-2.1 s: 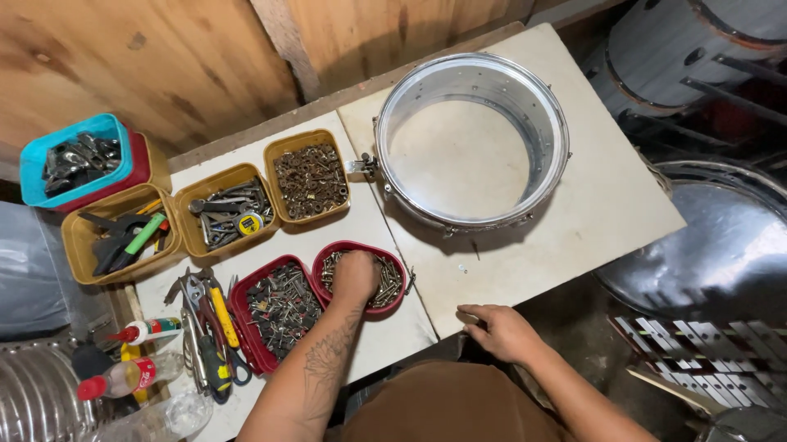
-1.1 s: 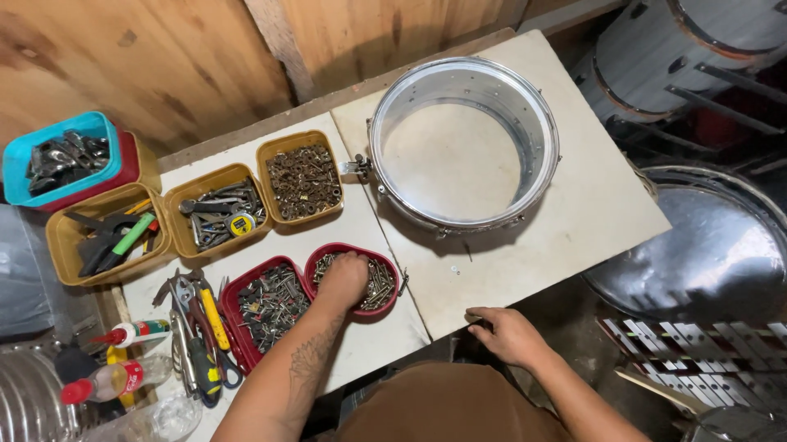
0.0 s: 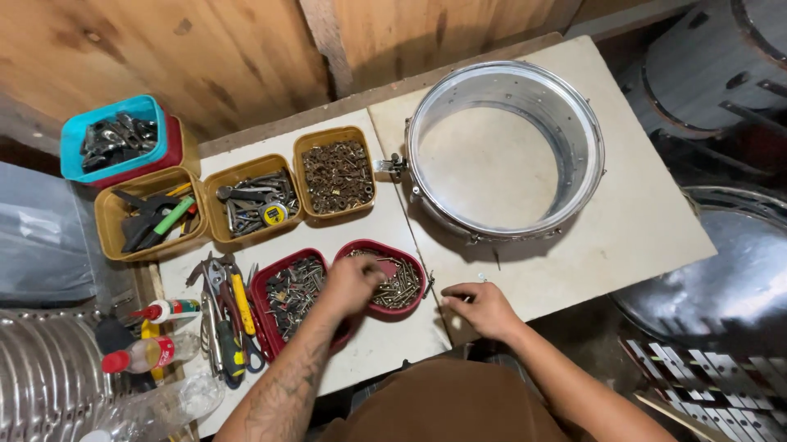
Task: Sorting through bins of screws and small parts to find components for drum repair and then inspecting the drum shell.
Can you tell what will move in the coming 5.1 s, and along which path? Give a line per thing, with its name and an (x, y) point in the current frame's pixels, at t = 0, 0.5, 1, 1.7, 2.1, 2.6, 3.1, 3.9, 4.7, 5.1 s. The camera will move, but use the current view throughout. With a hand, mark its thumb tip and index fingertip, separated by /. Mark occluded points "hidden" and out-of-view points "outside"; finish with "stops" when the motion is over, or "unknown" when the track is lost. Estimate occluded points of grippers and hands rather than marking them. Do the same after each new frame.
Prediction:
red heart-shaped tub of long screws: (380, 279) (380, 279) (380, 279) (378, 272) (365, 241) stops
long metal tension screw: (457, 296) (444, 330) (446, 333) (442, 333) (451, 333) hidden hidden hidden hidden hidden
long metal tension screw: (376, 260) (433, 324) (441, 325) hidden hidden hidden hidden hidden hidden hidden
left hand: (386, 281)/(383, 275) (439, 329)/(434, 320) (444, 321)/(437, 310) (404, 325)/(403, 318) (384, 245)/(392, 258) (345, 254)/(360, 244) (364, 255)/(375, 240) (373, 257)/(375, 239) (380, 259)/(386, 245) (380, 248)/(390, 236)
right hand: (445, 299)/(444, 291) (444, 322)/(438, 326) (452, 323)/(446, 318) (439, 327)/(435, 331) (453, 328)/(450, 332) (437, 311)/(431, 312) (404, 285)/(402, 283) (410, 286)/(411, 282) stops

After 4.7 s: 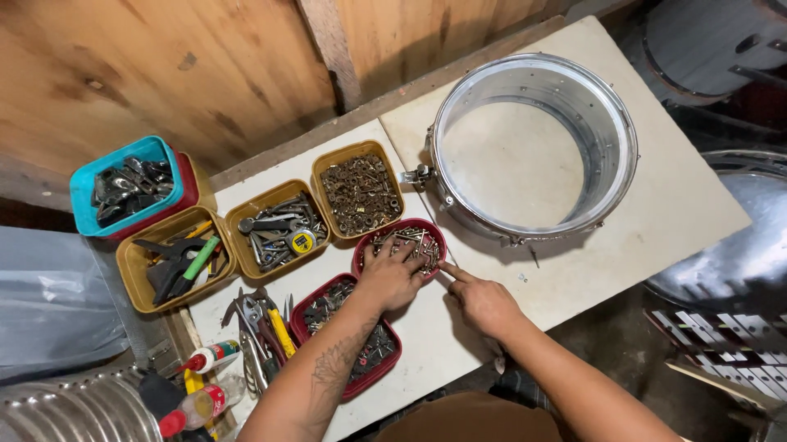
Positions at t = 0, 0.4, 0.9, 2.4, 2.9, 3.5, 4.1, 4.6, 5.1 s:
silver metal snare drum shell: (534, 149) (534, 149) (534, 149) (534, 149) (534, 154) (585, 135) (597, 123) (582, 117) (575, 123)
left hand: (422, 278)/(423, 262) (419, 266)/(426, 252) (415, 242)/(417, 243) (512, 260)/(494, 253) (510, 247)/(508, 261) (581, 191)/(557, 204) (619, 227)/(589, 244) (543, 186)/(563, 227) (517, 133)/(521, 125)
right hand: (456, 304)/(455, 299) (452, 300)/(454, 298) (455, 298)/(455, 297) (613, 227)/(601, 224) (594, 243)/(583, 241) (599, 243)/(578, 234) (657, 195)/(647, 191) (653, 190)/(637, 184) (697, 203)/(680, 199)

